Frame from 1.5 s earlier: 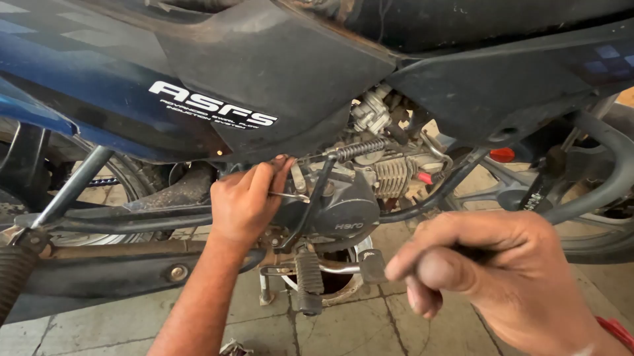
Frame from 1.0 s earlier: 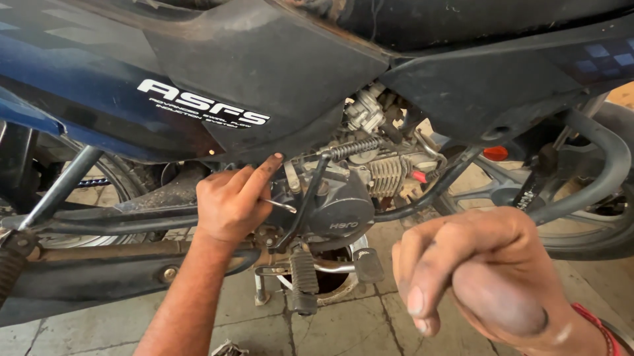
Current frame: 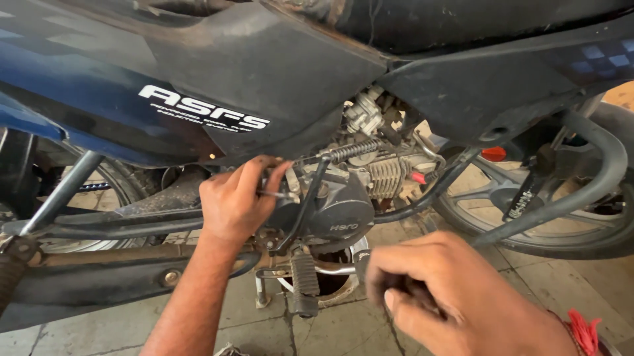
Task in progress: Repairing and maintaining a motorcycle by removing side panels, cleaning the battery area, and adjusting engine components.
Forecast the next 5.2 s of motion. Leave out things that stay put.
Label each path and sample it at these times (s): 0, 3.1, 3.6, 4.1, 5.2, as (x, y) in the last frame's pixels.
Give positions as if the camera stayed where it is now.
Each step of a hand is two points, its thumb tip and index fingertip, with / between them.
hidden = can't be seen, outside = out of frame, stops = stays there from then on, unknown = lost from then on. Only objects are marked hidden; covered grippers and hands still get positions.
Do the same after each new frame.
small silver wrench: (277, 195) (280, 206) (288, 201) (281, 200) (264, 346)
left hand: (284, 162)/(270, 161) (267, 184)/(285, 160) (272, 179)/(288, 160) (270, 166)/(261, 167) (274, 344)/outside

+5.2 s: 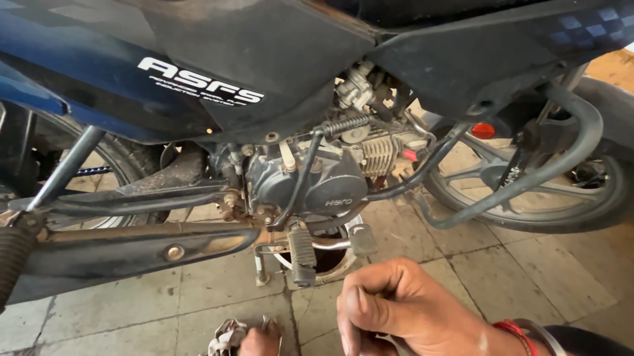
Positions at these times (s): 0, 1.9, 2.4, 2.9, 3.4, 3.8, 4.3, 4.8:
black and blue ASFS side panel: (198, 59) (198, 59) (198, 59) (198, 59) (198, 59) (226, 55) (221, 25) (224, 53)
left hand: (275, 322)/(262, 337) outside outside outside outside outside (210, 72)/(197, 56) (326, 213)/(346, 150)

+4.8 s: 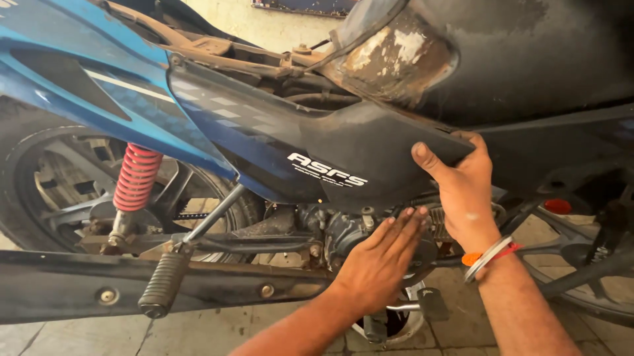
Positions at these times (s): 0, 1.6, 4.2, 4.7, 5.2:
black and blue ASFS side panel: (327, 143) (320, 198) hidden hidden hidden
dirty white rag: hidden hidden outside (324, 348) (363, 294)
left hand: (400, 278)/(421, 226) (329, 299)/(341, 284) (227, 205)/(217, 204) outside (304, 355)/(305, 340)
right hand: (419, 149)/(441, 138) (428, 238)/(437, 252) unknown

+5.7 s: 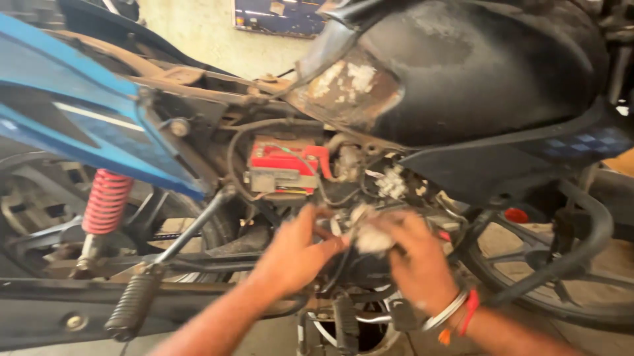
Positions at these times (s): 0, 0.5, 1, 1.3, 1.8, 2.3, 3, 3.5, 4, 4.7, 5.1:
dirty white rag: (371, 232) (217, 110) (292, 124) (180, 96) (204, 78) (222, 129) (241, 213) (220, 152) (216, 170) (267, 169) (294, 184)
left hand: (335, 240)/(327, 224) (145, 101)/(133, 83) (145, 104)/(130, 87) (137, 103)/(130, 88) (142, 101)/(133, 87) (137, 104)/(130, 86) (138, 103)/(130, 83) (137, 105)/(130, 87) (137, 106)/(129, 88) (136, 111)/(133, 88) (132, 112)/(130, 91)
right hand: (396, 254)/(368, 222) (244, 114)/(220, 97) (299, 118)/(299, 105) (204, 104)/(177, 82) (215, 94)/(205, 78) (229, 146)/(216, 131) (268, 205)/(235, 192) (219, 187)/(214, 173) (223, 187)/(213, 182) (274, 194)/(261, 165) (286, 200)/(282, 182)

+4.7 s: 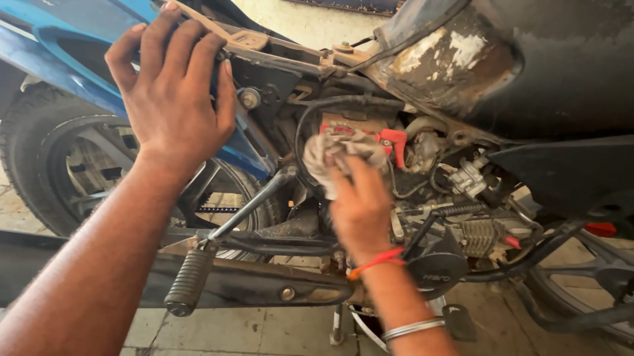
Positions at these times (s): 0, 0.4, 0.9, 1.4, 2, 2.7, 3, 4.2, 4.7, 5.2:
dirty white rag: (339, 154) (369, 175) (371, 183) (318, 129) (436, 180) hidden hidden hidden hidden hidden
left hand: (209, 78)/(208, 49) (205, 79)/(204, 53) (206, 78)/(204, 51) (205, 79)/(205, 54) (206, 79)/(203, 51) (212, 79)/(206, 57) (211, 78)/(206, 57) (337, 131)/(326, 123) (312, 139)/(323, 128) (314, 148)/(324, 134)
right hand: (349, 184)/(340, 151) (364, 193)/(364, 173) (373, 196)/(376, 181) (325, 137)/(321, 121) (434, 134)/(432, 137) (347, 123)/(352, 122) (348, 122)/(352, 122) unknown

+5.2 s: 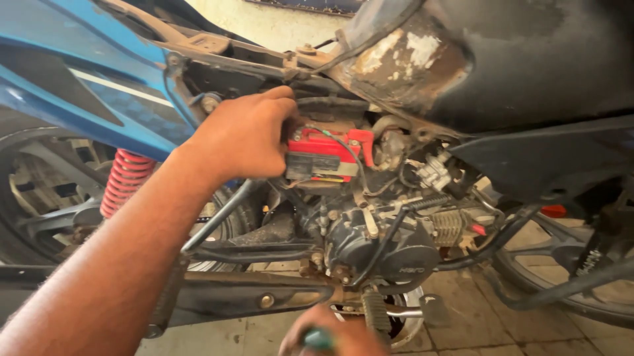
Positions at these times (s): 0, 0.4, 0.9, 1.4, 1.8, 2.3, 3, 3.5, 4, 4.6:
green-handled screwdriver: hidden (345, 197) (309, 209) (303, 170) (300, 176) (297, 194) (306, 165) (314, 207) (308, 190) (295, 172)
left hand: (277, 141)/(286, 127) (293, 162)/(294, 122) (290, 146)/(293, 128) (291, 142)/(287, 124) (288, 142)/(290, 125) (288, 148)/(290, 130) (352, 188)/(342, 175) (346, 179)/(332, 168) (357, 192)/(340, 186) (335, 283)/(336, 212)

